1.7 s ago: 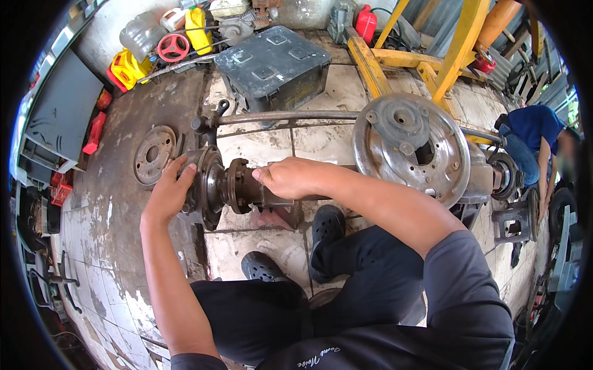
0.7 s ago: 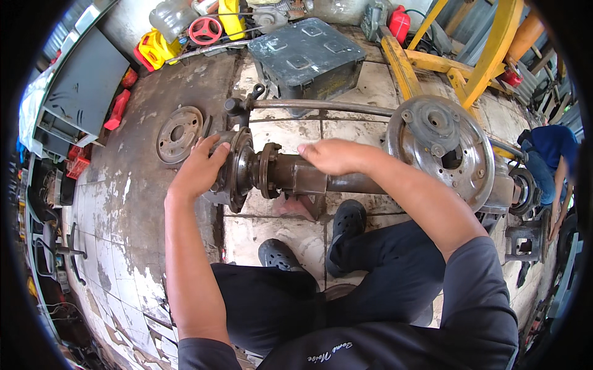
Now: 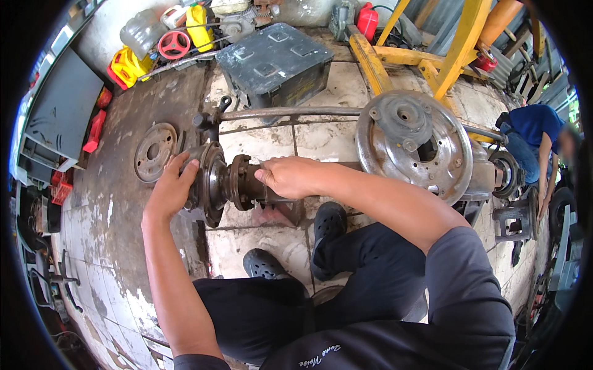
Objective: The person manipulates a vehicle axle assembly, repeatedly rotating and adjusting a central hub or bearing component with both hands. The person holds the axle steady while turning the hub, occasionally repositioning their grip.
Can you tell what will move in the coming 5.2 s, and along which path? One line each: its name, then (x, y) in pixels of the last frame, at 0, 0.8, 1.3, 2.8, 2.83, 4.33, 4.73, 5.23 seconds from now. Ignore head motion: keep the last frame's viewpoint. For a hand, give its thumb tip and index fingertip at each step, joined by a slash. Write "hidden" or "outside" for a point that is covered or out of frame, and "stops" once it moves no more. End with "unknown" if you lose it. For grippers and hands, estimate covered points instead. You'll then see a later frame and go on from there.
right hand: (258, 173)/(269, 174) (254, 167)/(262, 170) (259, 159)/(281, 173) (278, 148)/(289, 159) (280, 147)/(291, 159) (292, 152)/(310, 157) (292, 141)/(305, 160) (289, 146)/(305, 156)

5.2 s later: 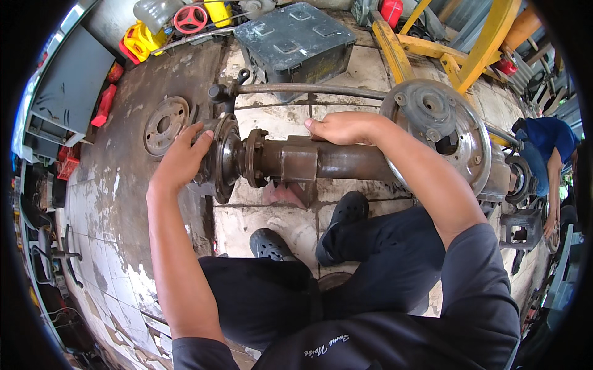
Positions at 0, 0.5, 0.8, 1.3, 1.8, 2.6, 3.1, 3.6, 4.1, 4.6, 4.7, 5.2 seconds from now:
small metal wrench: hidden hidden hidden hidden hidden (282, 145) hidden hidden hidden (268, 143) (271, 141) (287, 140)
right hand: (307, 126)/(321, 138) (306, 125)/(321, 139) (300, 125)/(317, 139) (299, 130)/(320, 143) (290, 138)/(323, 155) (284, 141)/(306, 153) (279, 140)/(299, 148) (275, 139)/(298, 151) (273, 137)/(300, 152) (272, 138)/(300, 154) (272, 138)/(302, 153) (289, 134)/(319, 151)

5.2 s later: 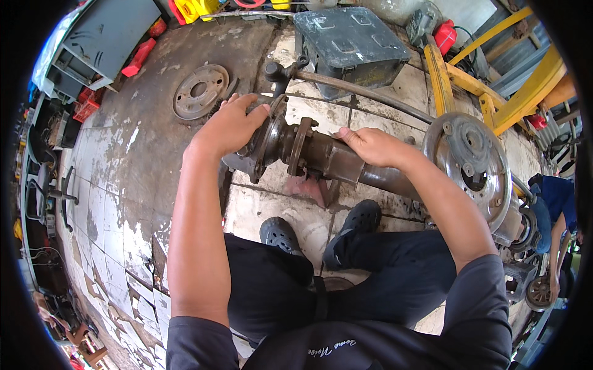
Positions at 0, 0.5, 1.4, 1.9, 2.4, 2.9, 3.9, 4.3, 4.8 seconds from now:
small metal wrench: (335, 135) (332, 136) (329, 137) (321, 136) (328, 136) hidden hidden hidden hidden
right hand: (341, 130)/(361, 155) (340, 132)/(361, 155) (335, 135)/(352, 155) (333, 136)/(335, 150) (332, 142)/(331, 140) (334, 142)/(335, 139) (337, 136)/(339, 147) (339, 135)/(348, 150) (338, 136)/(341, 143)

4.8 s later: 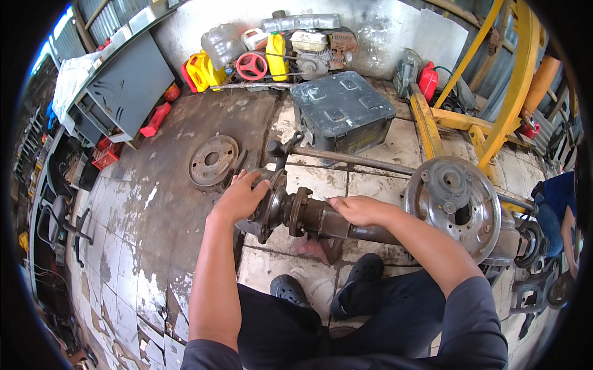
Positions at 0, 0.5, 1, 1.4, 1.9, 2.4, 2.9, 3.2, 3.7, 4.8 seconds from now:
right hand: (331, 200)/(337, 206) (331, 199)/(342, 212) (334, 196)/(347, 213) (333, 197)/(346, 212) (333, 199)/(343, 213) (330, 206)/(339, 215) (328, 203)/(331, 206) (323, 204)/(325, 206) stops

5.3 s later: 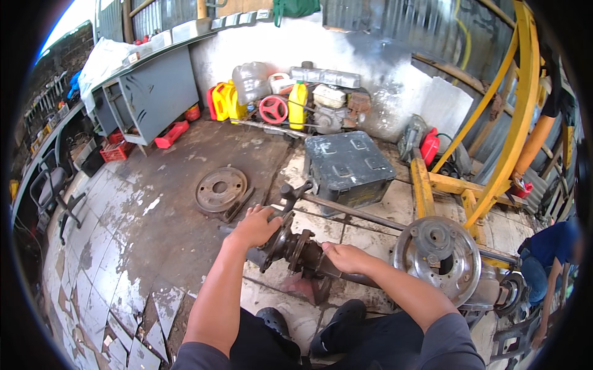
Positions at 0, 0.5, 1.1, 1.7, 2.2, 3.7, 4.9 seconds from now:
right hand: (322, 243)/(329, 253) (329, 242)/(330, 245) (325, 244)/(327, 247) (326, 244)/(328, 249) (323, 243)/(324, 248) (315, 243)/(318, 249) (315, 237)/(323, 248)

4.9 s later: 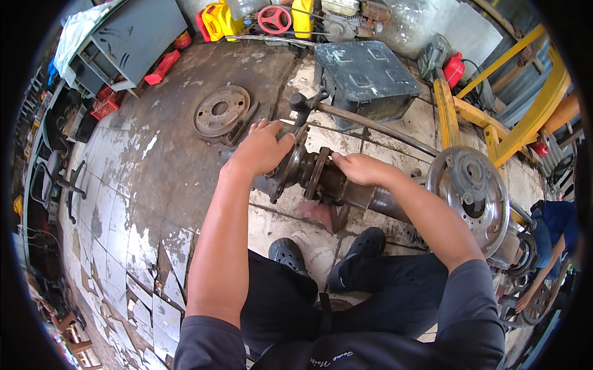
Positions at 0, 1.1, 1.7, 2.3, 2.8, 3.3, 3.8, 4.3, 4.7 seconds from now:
right hand: (332, 158)/(341, 170) (332, 163)/(341, 178) (336, 156)/(350, 178) (344, 153)/(349, 174) (338, 156)/(352, 183) (339, 158)/(352, 184) (342, 156)/(359, 184) stops

